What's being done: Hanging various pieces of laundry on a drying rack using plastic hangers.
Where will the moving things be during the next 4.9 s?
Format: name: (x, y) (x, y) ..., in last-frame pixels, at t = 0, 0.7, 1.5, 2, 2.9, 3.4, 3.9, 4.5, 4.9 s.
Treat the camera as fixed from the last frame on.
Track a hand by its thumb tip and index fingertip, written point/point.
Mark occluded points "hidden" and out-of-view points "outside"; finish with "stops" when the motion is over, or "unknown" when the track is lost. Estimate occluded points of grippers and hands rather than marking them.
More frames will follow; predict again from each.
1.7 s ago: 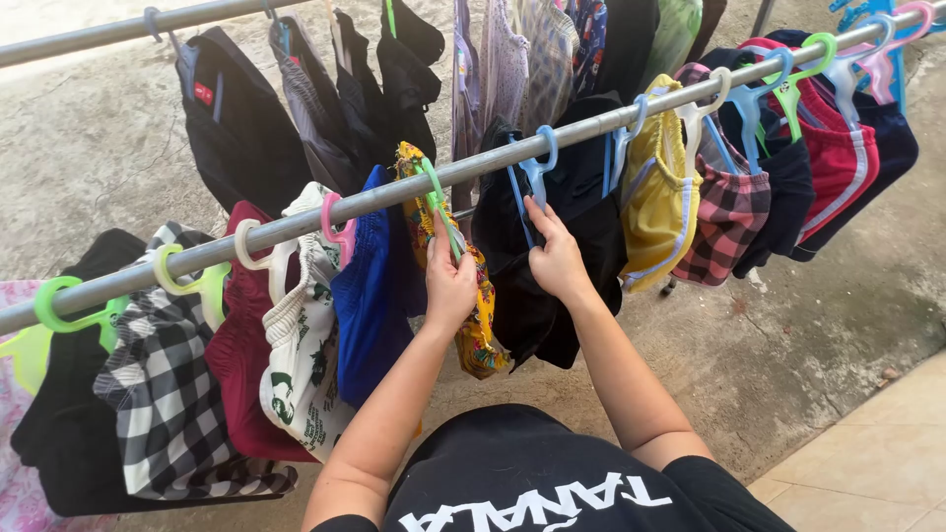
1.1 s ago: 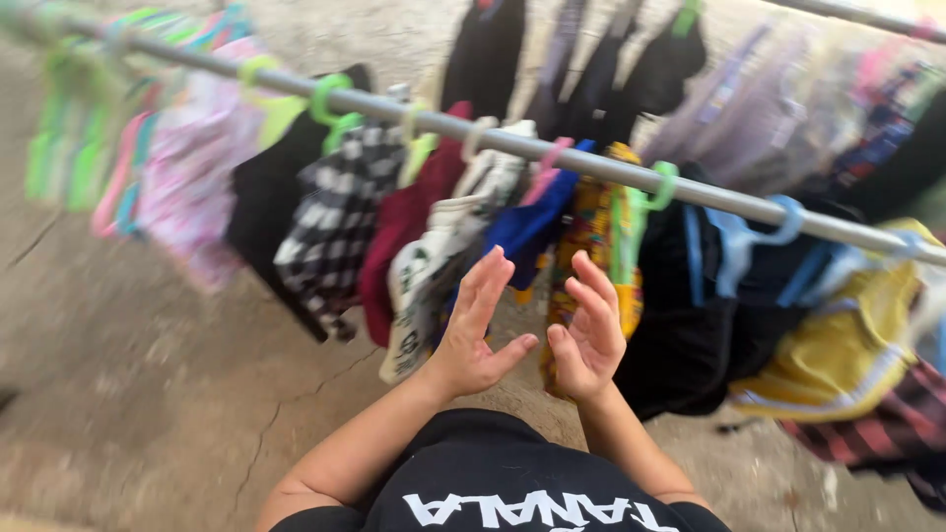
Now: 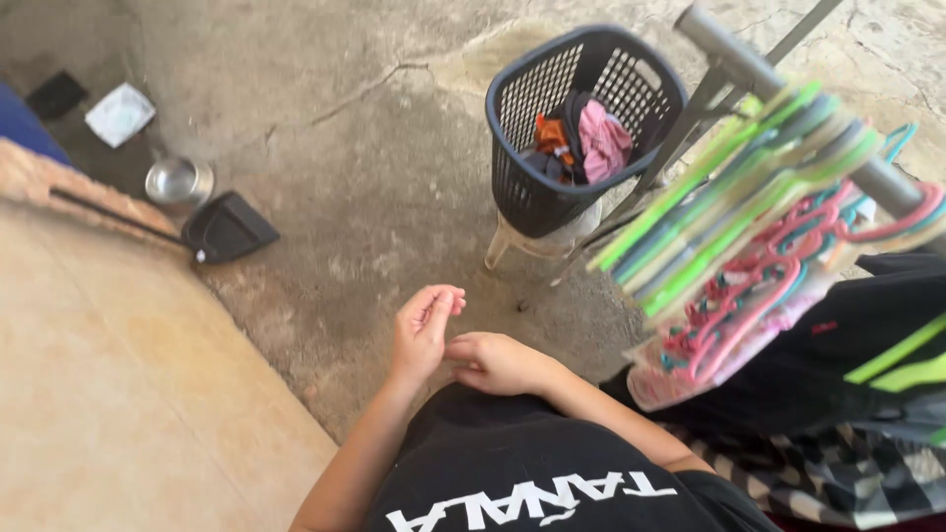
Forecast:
pink shorts with white trim: (602, 139) (602, 139) (574, 152) (545, 116) (520, 98) (530, 209) (480, 246) (535, 345) (650, 371)
left hand: (447, 295)/(460, 294) (516, 176)/(519, 180) (541, 151)/(540, 119) (548, 22)/(568, 46) (526, 89)/(541, 104) (510, 153)/(529, 151) (516, 254)/(515, 270) (573, 289)/(569, 298) (631, 289)/(643, 281)
right hand: (457, 379)/(454, 368) (524, 186)/(524, 184) (568, 151)/(559, 166) (609, 148)/(617, 145) (601, 93)/(576, 77) (550, 199)/(535, 186) (495, 276)/(495, 291) (569, 400)/(574, 403) (666, 475)/(707, 455)

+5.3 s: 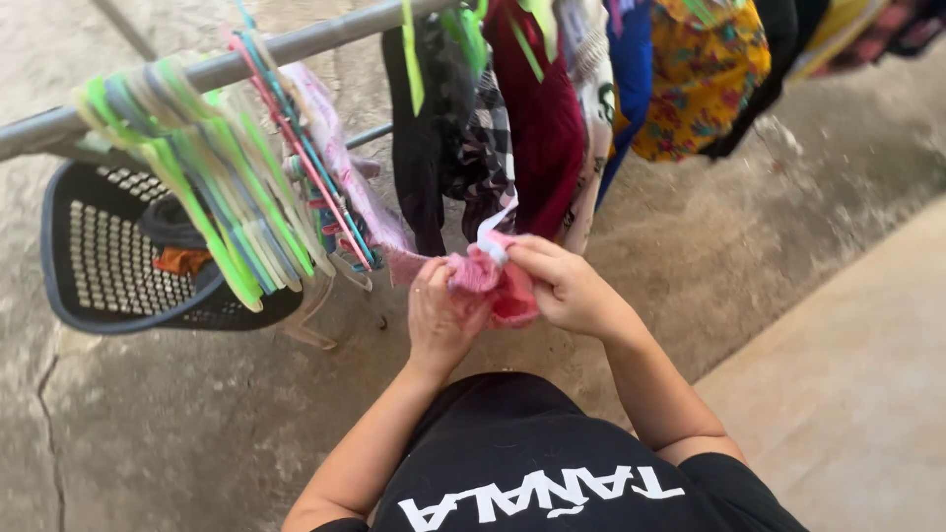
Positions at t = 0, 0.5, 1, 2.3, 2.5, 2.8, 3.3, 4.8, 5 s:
pink shorts with white trim: (492, 281) (512, 330) (517, 319) (464, 347) (478, 349) (496, 364) (456, 394) (669, 250) (687, 215)
white plastic hanger: hidden hidden hidden hidden hidden hidden (333, 171) (708, 176) (755, 145)
left hand: (482, 293)/(454, 271) (487, 308)/(464, 306) (429, 388)/(429, 390) (375, 400)/(394, 391) (376, 406)/(379, 377) (422, 390)/(407, 361) (432, 367)/(423, 333) (618, 220)/(629, 192) (593, 184)/(603, 150)
right hand: (533, 279)/(501, 252) (531, 291)/(486, 300) (540, 253)/(511, 274) (520, 285)/(487, 263) (524, 252)/(506, 261) (488, 308)/(454, 313) (338, 182)/(335, 162) (729, 200)/(723, 202) (786, 162)/(783, 155)

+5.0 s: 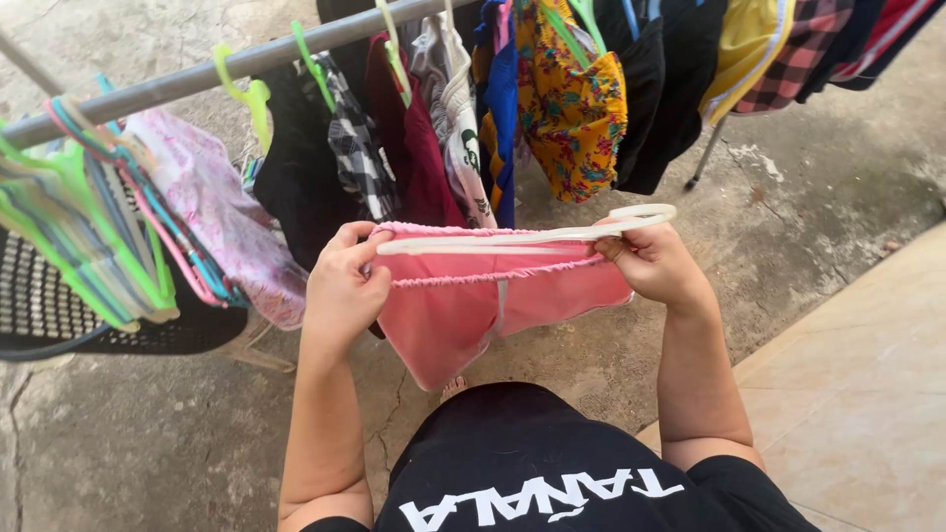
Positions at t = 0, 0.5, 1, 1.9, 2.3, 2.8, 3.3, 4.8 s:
pink shorts with white trim: (480, 296) (515, 267) (568, 274) (548, 106) (559, 51) stops
white plastic hanger: (525, 238) (515, 248) (559, 202) (546, 9) (569, 8) (569, 8) (569, 8) hidden
maroon shorts on a pale yellow hanger: (414, 140) (414, 140) (414, 140) (414, 140) (414, 140) (453, 141) (376, 199) outside
blue and yellow shorts on a pink hanger: (498, 111) (498, 111) (498, 111) (498, 111) (520, 107) (536, 112) (445, 197) outside
left hand: (380, 262)/(393, 231) (461, 258)/(480, 246) (507, 183)/(496, 138) (498, 141)/(493, 114) (499, 126)/(446, 97) (468, 152)/(444, 136) (402, 251)/(373, 227) outside
right hand: (596, 247)/(589, 241) (549, 268)/(545, 259) (585, 229)/(585, 229) (559, 64)/(557, 25) (501, 120)/(516, 74) (532, 137)/(528, 98) (462, 253)/(442, 193) outside

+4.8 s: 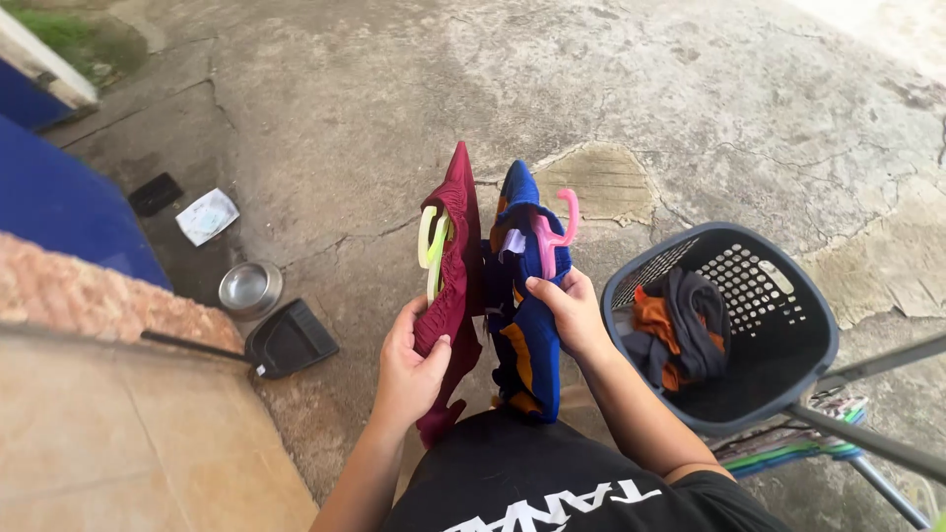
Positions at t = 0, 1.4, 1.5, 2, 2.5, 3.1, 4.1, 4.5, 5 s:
maroon shorts on a pale yellow hanger: (448, 288) (724, 92) (754, 100) (940, 184) outside outside hidden hidden hidden
blue and yellow shorts on a pink hanger: (525, 288) (754, 69) (781, 81) (905, 173) outside outside outside stops
orange shorts: (656, 322) (656, 322) (656, 322) (656, 322) (656, 322) (656, 322) (656, 322) (656, 322) (555, 357)
left hand: (445, 335)/(435, 295) (714, 6)/(744, 0) (756, 4)/outside outside outside outside (667, 193)/(647, 203) (619, 268)/(604, 281) (611, 274)/(601, 294)
right hand: (532, 281)/(529, 270) (778, 48)/(788, 49) (811, 56)/(824, 60) outside outside outside (617, 232)/(618, 246) (552, 323)/(549, 336) (556, 335)/(548, 348)

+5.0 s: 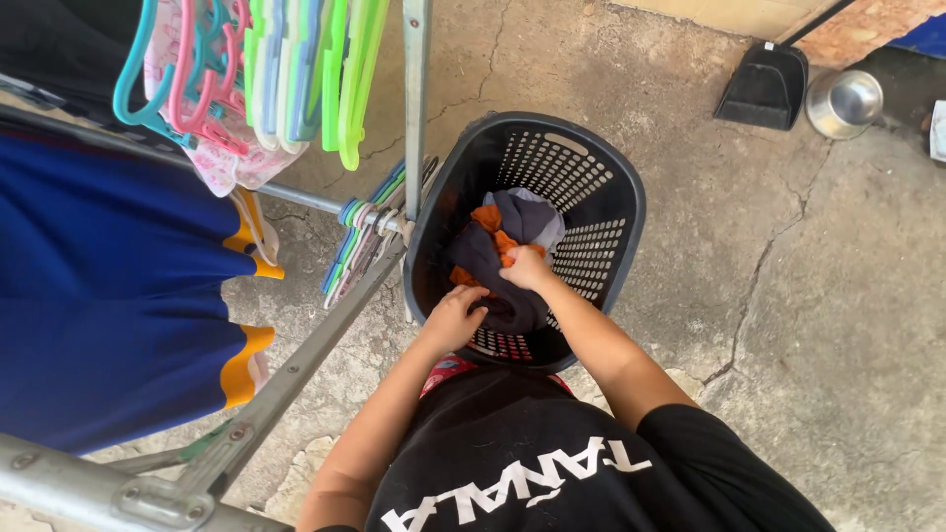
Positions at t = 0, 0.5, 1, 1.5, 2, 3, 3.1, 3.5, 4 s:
orange shorts: (500, 244) (612, 262) (656, 349) outside outside outside outside outside outside
left hand: (483, 309)/(485, 289) (536, 284)/(514, 251) (539, 254)/(558, 238) (638, 259)/(608, 208) (801, 191)/(823, 156) outside outside outside outside
right hand: (504, 274)/(506, 263) (659, 195)/(628, 188) (601, 262)/(578, 213) (663, 243)/(696, 220) (848, 156)/(945, 115) outside outside outside outside

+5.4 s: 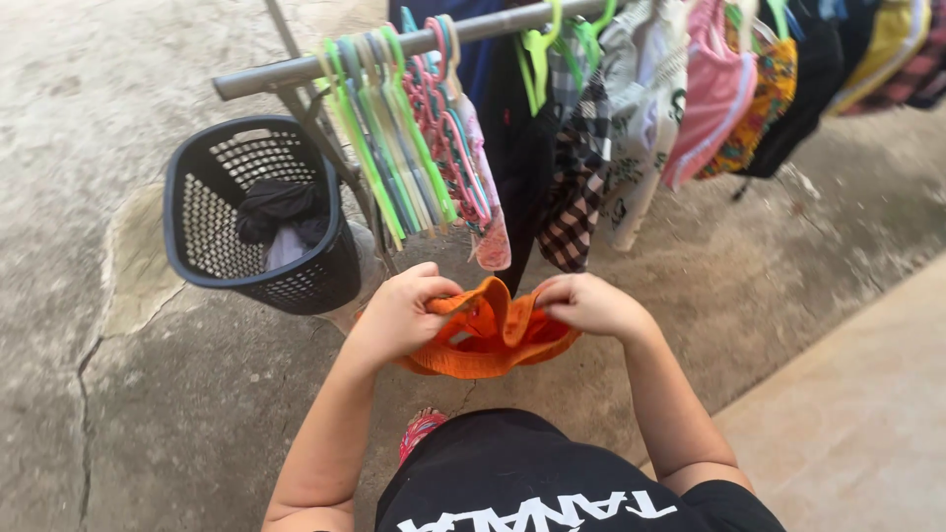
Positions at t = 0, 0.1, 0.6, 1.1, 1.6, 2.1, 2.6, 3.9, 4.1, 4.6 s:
orange shorts: (488, 328) (469, 336) (420, 358) (430, 345) (409, 308) (416, 322) (444, 325) (122, 446) (50, 397) outside
bright green plastic hanger: (421, 133) (421, 133) (423, 153) (432, 144) (498, 189) (457, 284) (441, 279) (5, 413) outside outside
left hand: (456, 311)/(460, 295) (462, 307)/(463, 288) (429, 326)/(439, 305) (425, 319)/(432, 303) (412, 261)/(412, 238) (402, 282)/(386, 236) (305, 330)/(330, 302) (29, 471)/(5, 474) outside outside
right hand: (552, 303)/(540, 296) (521, 308)/(512, 305) (432, 163)/(432, 141) (443, 160)/(438, 139) (535, 272)/(531, 260) (467, 294)/(457, 289) (525, 251)/(509, 243) (165, 308)/(138, 297) (71, 311)/(38, 298) outside

